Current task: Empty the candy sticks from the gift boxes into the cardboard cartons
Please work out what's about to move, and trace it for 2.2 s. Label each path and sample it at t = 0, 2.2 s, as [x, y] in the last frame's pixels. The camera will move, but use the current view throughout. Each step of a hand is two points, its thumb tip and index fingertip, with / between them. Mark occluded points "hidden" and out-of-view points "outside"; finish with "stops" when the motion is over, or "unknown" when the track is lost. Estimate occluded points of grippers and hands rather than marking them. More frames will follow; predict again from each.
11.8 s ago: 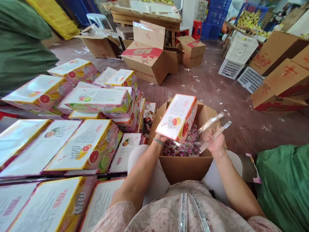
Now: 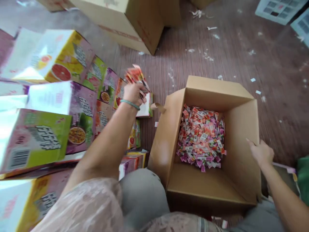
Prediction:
open brown cardboard carton: [205, 145] [212, 161]
left hand: [145, 90]/[143, 88] outside
right hand: [249, 138]/[256, 145] [206, 163]/[204, 148]

